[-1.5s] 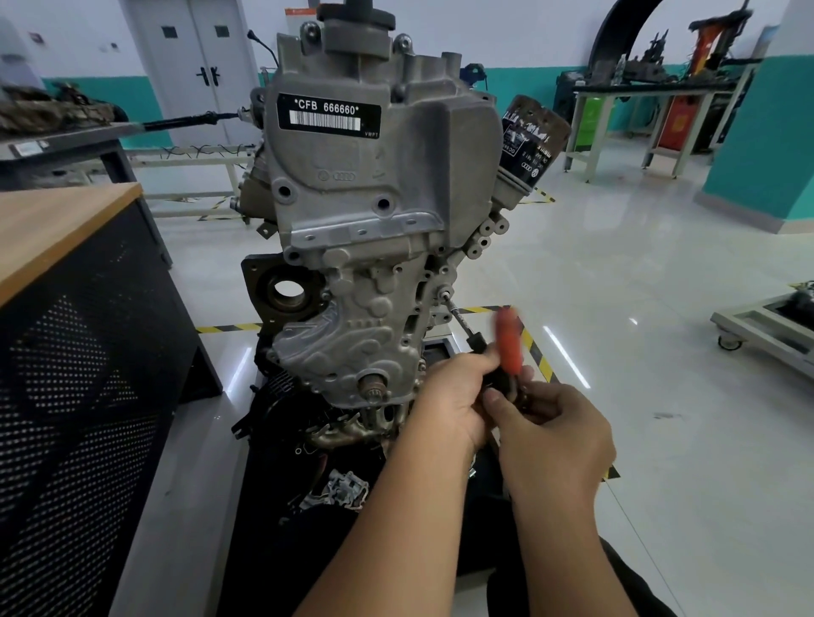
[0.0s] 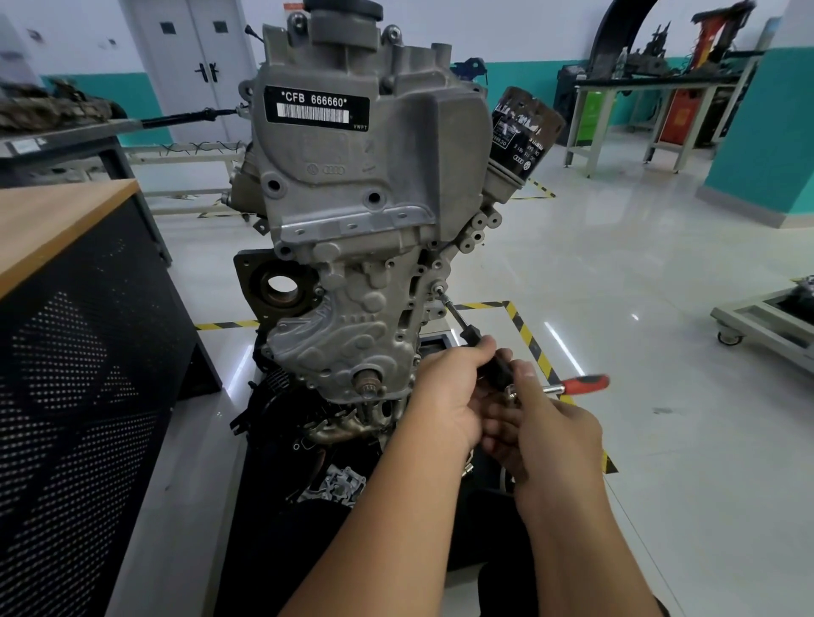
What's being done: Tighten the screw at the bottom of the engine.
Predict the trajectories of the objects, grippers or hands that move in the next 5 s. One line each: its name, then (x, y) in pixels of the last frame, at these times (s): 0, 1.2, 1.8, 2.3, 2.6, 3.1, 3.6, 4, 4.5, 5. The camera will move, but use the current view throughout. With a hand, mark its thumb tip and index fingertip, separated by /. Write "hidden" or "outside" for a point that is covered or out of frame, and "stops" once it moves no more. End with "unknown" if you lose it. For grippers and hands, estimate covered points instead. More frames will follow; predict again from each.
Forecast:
red-handled ratchet wrench with black driver extension: (541, 391) (544, 369) (525, 369) (540, 368) (520, 367) (528, 363) (528, 375) (527, 366) (546, 384) (547, 390)
left hand: (496, 345)/(507, 358) (499, 340)/(509, 354) (492, 343)/(500, 352) (490, 337)/(502, 350) (484, 343)/(496, 351) (480, 348)/(493, 349) (481, 340)/(496, 351) (489, 334)/(499, 351) (488, 337)/(499, 351) (478, 343)/(502, 350)
right hand: (515, 366)/(497, 397) (509, 358)/(502, 399) (488, 370)/(507, 384) (499, 356)/(494, 396) (481, 375)/(498, 380) (494, 361)/(503, 386) (488, 373)/(496, 392) (492, 367)/(503, 386) (502, 362)/(495, 400) (516, 359)/(498, 401)

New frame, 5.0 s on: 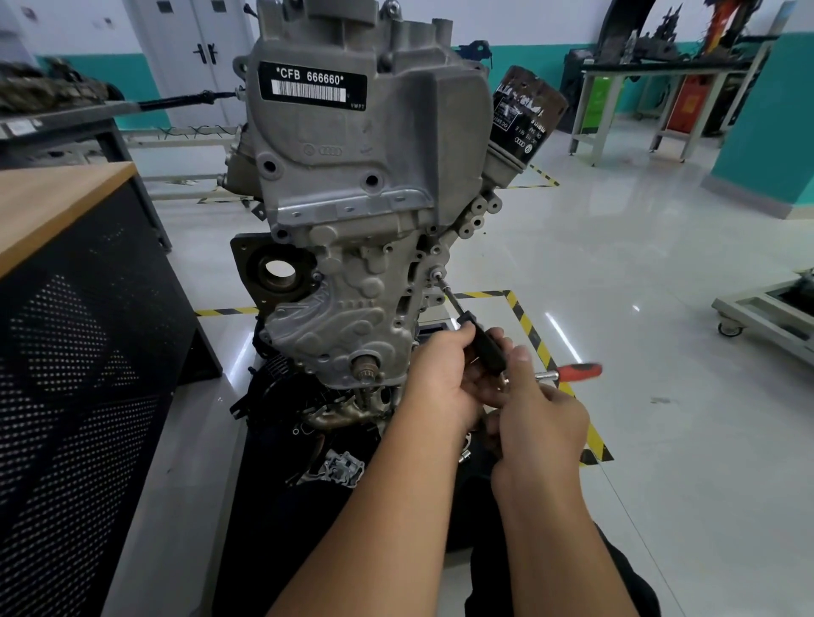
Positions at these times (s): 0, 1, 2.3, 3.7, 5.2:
red-handled ratchet wrench with black driver extension: (543, 377) (501, 348) (525, 353) (532, 352) (534, 353)
right hand: (513, 345)/(495, 387) (476, 361)/(496, 368) (488, 353)/(491, 382) (490, 349)/(487, 387) (490, 359)/(498, 381)

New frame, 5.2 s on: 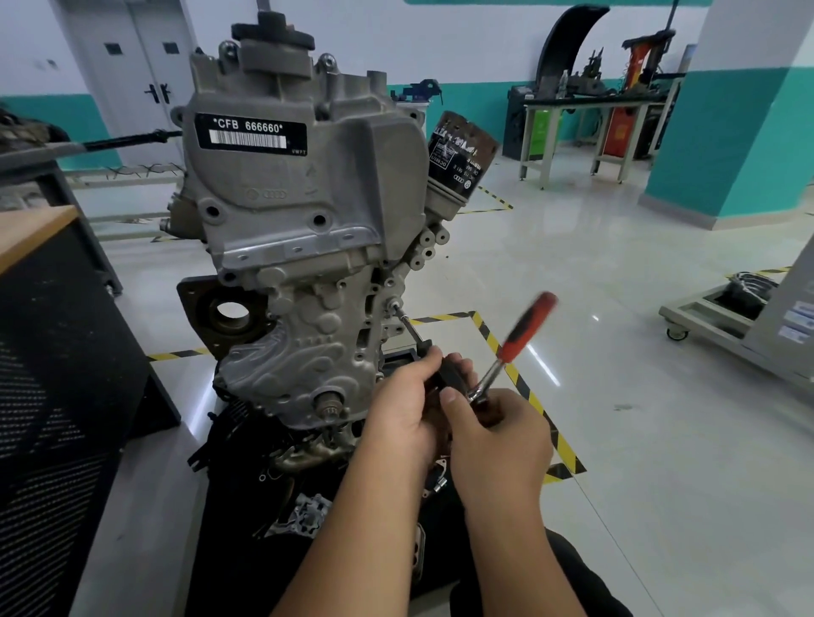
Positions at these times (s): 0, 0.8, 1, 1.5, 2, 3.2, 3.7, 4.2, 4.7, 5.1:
red-handled ratchet wrench with black driver extension: (490, 378) (488, 379) (489, 388) (495, 393) (460, 380) (487, 389) (446, 386) (453, 380) (481, 391) (497, 409)
left hand: (445, 353)/(462, 365) (433, 357)/(448, 367) (434, 362)/(443, 372) (433, 361)/(449, 370) (444, 358)/(457, 369) (431, 359)/(446, 366) (438, 361)/(448, 371) (434, 354)/(447, 362) (442, 355)/(450, 368) (435, 355)/(453, 369)
right hand: (448, 388)/(456, 410) (449, 379)/(448, 410) (455, 379)/(455, 423) (457, 380)/(451, 421) (434, 391)/(451, 400) (444, 385)/(451, 399) (428, 394)/(454, 392) (435, 387)/(452, 401) (451, 379)/(444, 433) (467, 385)/(447, 403)

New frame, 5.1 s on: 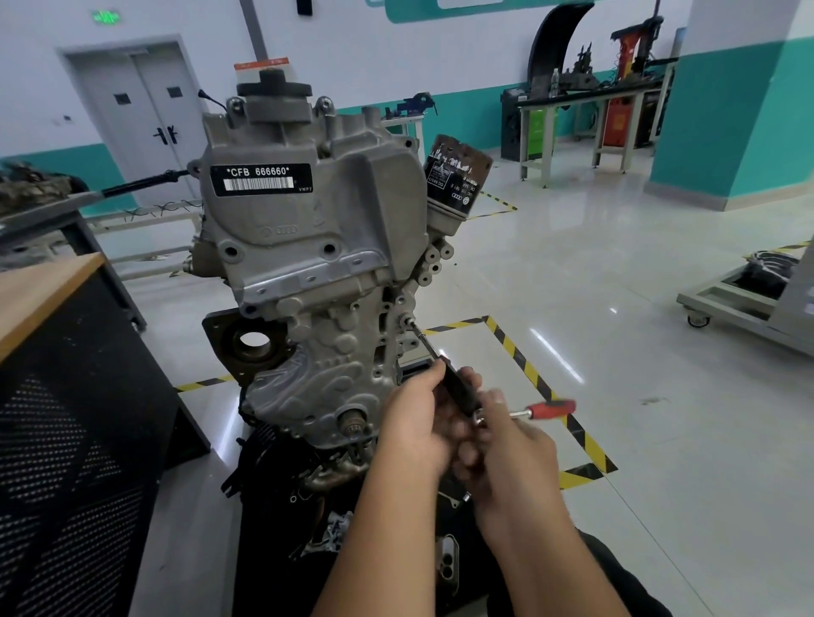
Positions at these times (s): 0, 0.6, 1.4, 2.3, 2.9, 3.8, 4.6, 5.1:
red-handled ratchet wrench with black driver extension: (515, 415) (468, 385) (444, 386) (452, 382) (500, 387) (502, 414) (521, 375) (508, 401)
left hand: (450, 366)/(468, 379) (455, 368)/(467, 376) (428, 346)/(435, 355) (434, 332)/(444, 352) (451, 343)/(455, 357) (459, 354)/(456, 360) (446, 345)/(470, 362) (456, 361)/(468, 373)
right hand: (483, 394)/(466, 413) (456, 384)/(470, 396) (421, 394)/(445, 416) (444, 380)/(476, 395) (463, 390)/(469, 414) (519, 391)/(503, 406) (479, 377)/(479, 396) (468, 397)/(462, 424)

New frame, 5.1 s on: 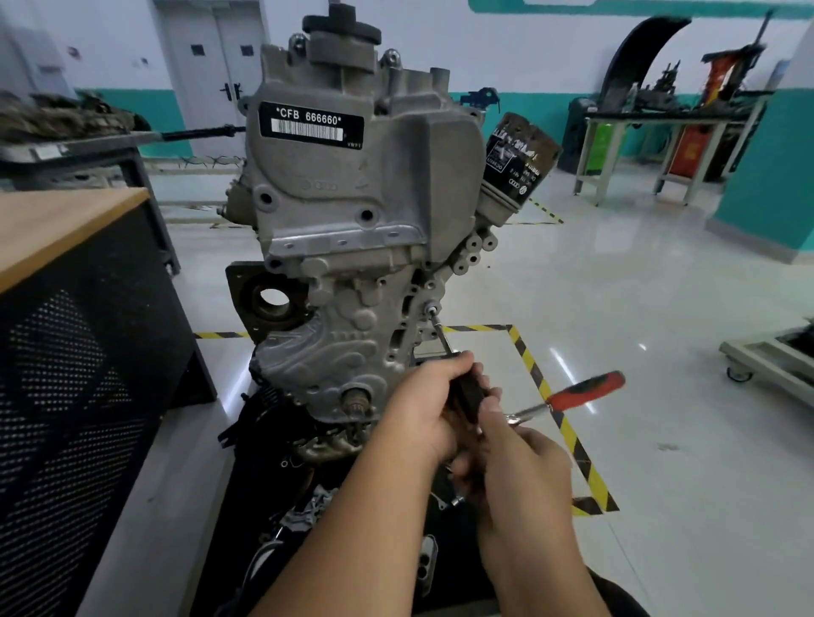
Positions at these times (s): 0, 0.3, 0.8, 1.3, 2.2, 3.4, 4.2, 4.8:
red-handled ratchet wrench with black driver extension: (527, 415) (515, 426) (533, 415) (517, 424) (512, 401) (510, 418) (528, 413) (521, 435)
left hand: (478, 361)/(489, 376) (465, 362)/(477, 367) (481, 365)/(490, 382) (469, 375)/(481, 383) (479, 371)/(481, 385) (467, 369)/(476, 380) (474, 365)/(484, 380) (461, 368)/(481, 383)
right hand: (484, 401)/(472, 428) (470, 410)/(463, 443) (498, 389)/(476, 410) (478, 401)/(471, 418) (471, 397)/(473, 429) (475, 395)/(459, 421) (493, 391)/(477, 414) (473, 403)/(461, 405)

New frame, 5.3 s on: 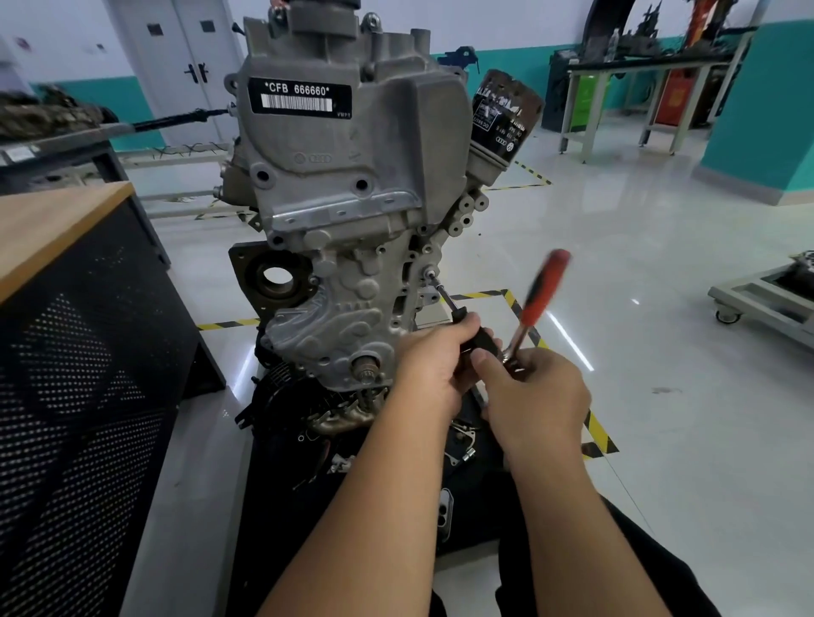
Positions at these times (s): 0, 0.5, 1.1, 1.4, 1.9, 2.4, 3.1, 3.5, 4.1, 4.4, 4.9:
red-handled ratchet wrench with black driver extension: (515, 343) (493, 360) (506, 336) (517, 323) (495, 369) (482, 371) (485, 357) (488, 360) (495, 363) (527, 355) (531, 358)
left hand: (479, 324)/(482, 333) (473, 317)/(492, 331) (483, 317)/(495, 332) (483, 319)/(495, 330) (465, 327)/(484, 335) (461, 328)/(478, 339) (469, 328)/(486, 342) (483, 329)/(487, 343) (475, 322)/(493, 345) (477, 320)/(483, 337) (478, 334)/(483, 341)
right hand: (479, 349)/(485, 375) (494, 336)/(480, 333) (495, 330)/(495, 343) (512, 321)/(507, 341) (487, 351)/(480, 356) (482, 349)/(475, 341) (498, 341)/(483, 336) (500, 342)/(491, 351) (492, 338)/(477, 340) (492, 338)/(486, 347) (496, 348)/(491, 359)

